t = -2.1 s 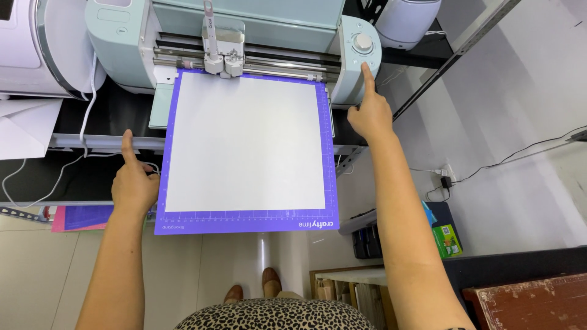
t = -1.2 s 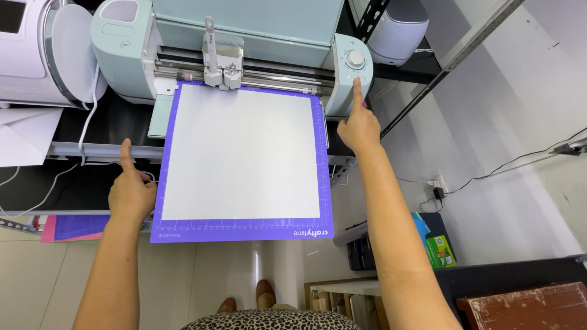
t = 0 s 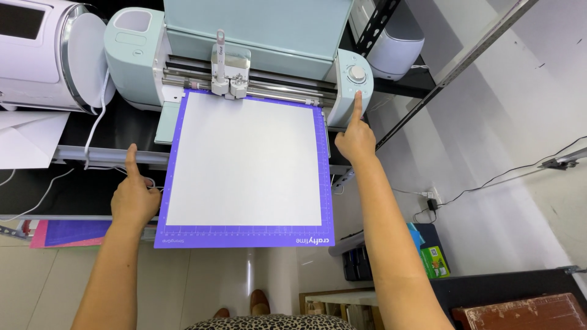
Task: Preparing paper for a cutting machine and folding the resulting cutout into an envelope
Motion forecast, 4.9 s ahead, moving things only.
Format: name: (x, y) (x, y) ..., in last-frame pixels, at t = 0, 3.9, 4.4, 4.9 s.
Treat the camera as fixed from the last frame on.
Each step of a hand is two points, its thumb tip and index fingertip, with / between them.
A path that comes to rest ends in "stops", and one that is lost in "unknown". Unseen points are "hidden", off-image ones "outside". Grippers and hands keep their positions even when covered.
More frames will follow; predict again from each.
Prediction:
right hand: (345, 137)/(361, 95) outside outside outside

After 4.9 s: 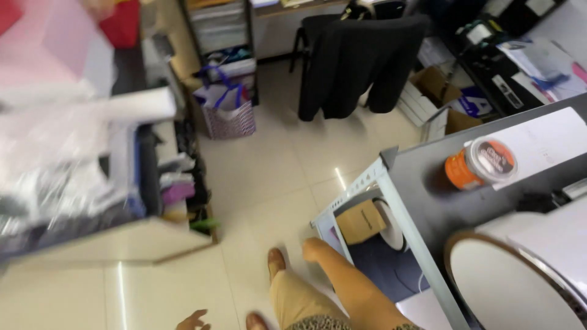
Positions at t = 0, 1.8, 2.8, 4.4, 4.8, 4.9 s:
left hand: (218, 304)/(216, 291) (411, 35)/(422, 27) unknown
right hand: (306, 256)/(306, 256) (413, 127)/(412, 129) (295, 152)/(294, 160) outside outside outside

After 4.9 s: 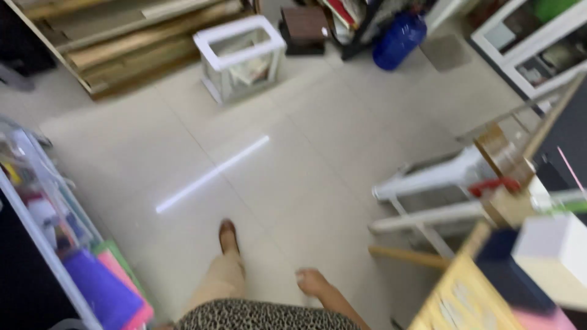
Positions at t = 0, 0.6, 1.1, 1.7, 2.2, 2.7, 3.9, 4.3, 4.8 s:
left hand: (184, 317)/(181, 313) (167, 162)/(165, 162) (134, 88)/(135, 92) outside outside outside outside outside outside
right hand: (298, 280)/(295, 271) (275, 143)/(273, 144) outside outside outside outside outside outside outside

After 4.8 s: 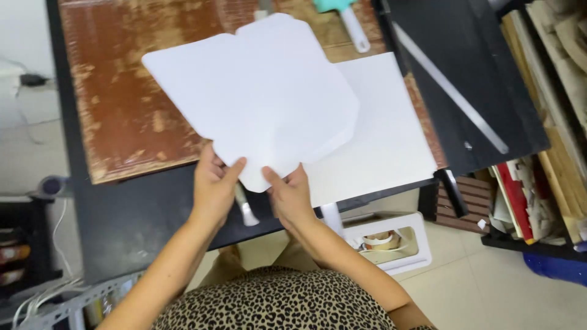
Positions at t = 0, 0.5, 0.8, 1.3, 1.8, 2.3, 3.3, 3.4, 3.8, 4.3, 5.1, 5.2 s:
white envelope cutout: (261, 99) (159, 94) (171, 106) (153, 98) (169, 101) (176, 106) (163, 97) (160, 96) (156, 94) (154, 90) (136, 85) (136, 85)
white bone folder: (245, 205) (217, 193) (218, 192) (176, 181) stops
left hand: (242, 158)/(230, 137) (102, 120)/(87, 97) (113, 127)/(70, 91) (174, 162)/(159, 123) (171, 156)/(166, 144) (165, 155)/(161, 149) (160, 136)/(141, 126) (156, 135)/(141, 127) (147, 131)/(132, 122) (137, 148)/(121, 109) (97, 98)/(89, 86) (99, 98)/(93, 88)
right hand: (264, 165)/(277, 144) (220, 207)/(220, 185) (239, 208)/(227, 193) (211, 136)/(199, 122) (219, 131)/(207, 115) (217, 118)/(215, 115) (189, 104)/(185, 85) (186, 104)/(183, 105) (173, 157)/(160, 124) (180, 130)/(166, 113) (140, 83)/(131, 74) (135, 85)/(128, 76)

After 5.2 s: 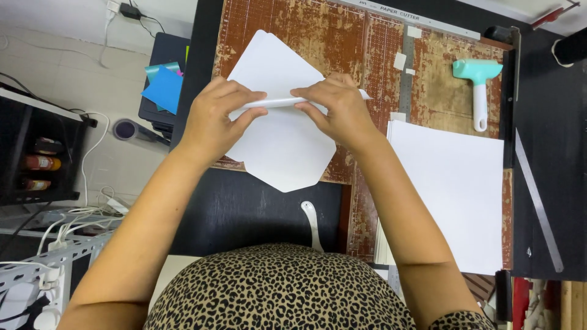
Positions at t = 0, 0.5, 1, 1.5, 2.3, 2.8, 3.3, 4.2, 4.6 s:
white bone folder: (313, 225) (313, 225) (313, 225) (313, 225) (310, 230) (327, 145) (326, 123) (297, 155) (297, 167)
left hand: (265, 106)/(265, 97) (268, 109)/(270, 108) (270, 130)/(270, 133) (276, 142)/(279, 140) (297, 147)/(299, 135) (297, 145)/(303, 118) (298, 144)/(305, 115) (289, 132)/(305, 114) (283, 112)/(291, 92)
right hand: (296, 104)/(294, 93) (278, 109)/(279, 107) (307, 118)/(307, 119) (344, 107)/(344, 110) (304, 224)/(305, 213) (338, 151)/(334, 131) (322, 145)/(325, 124) (294, 180)/(296, 152) (304, 188)/(302, 164)

